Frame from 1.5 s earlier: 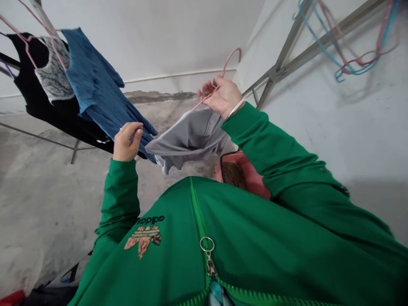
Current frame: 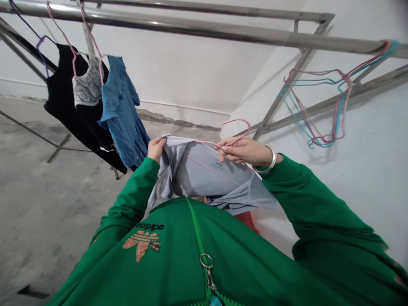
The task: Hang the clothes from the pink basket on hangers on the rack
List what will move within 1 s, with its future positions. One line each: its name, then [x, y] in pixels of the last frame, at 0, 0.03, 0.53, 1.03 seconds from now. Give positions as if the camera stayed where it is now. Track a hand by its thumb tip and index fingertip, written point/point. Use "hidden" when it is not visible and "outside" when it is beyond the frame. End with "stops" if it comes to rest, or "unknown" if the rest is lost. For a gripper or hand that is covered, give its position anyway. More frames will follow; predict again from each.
pink plastic hanger: [220, 151] [220, 152] [205, 121] [164, 69]
light gray shirt: [207, 177] [207, 177] [202, 166] [178, 137]
left hand: [168, 137]/[167, 143] [167, 138]/[166, 143] [159, 167]/[154, 173] [143, 185]/[142, 190]
right hand: [217, 149]/[216, 150] [216, 149]/[216, 150] [198, 114]/[196, 114] [153, 49]/[151, 58]

